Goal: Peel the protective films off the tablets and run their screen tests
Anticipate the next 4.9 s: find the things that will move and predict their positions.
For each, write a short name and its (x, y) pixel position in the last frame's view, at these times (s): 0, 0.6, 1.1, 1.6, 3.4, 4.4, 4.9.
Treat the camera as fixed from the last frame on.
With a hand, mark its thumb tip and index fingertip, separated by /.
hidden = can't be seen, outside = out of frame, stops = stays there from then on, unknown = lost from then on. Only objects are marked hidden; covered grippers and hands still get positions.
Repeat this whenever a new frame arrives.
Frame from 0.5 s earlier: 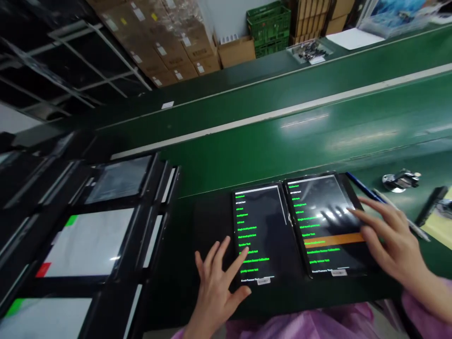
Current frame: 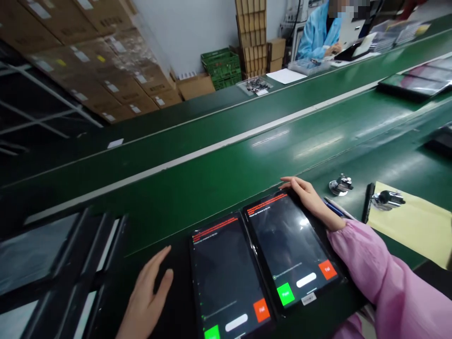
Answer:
left hand: (168, 267)/(171, 248) (194, 235)/(199, 231) (187, 234)/(197, 231) (188, 233)/(193, 230) (206, 304)/(206, 282) unknown
right hand: (290, 178)/(277, 179) (282, 185)/(281, 189) (284, 181)/(281, 191) (284, 174)/(280, 186) (272, 232)/(267, 229) (263, 215)/(257, 220) unknown

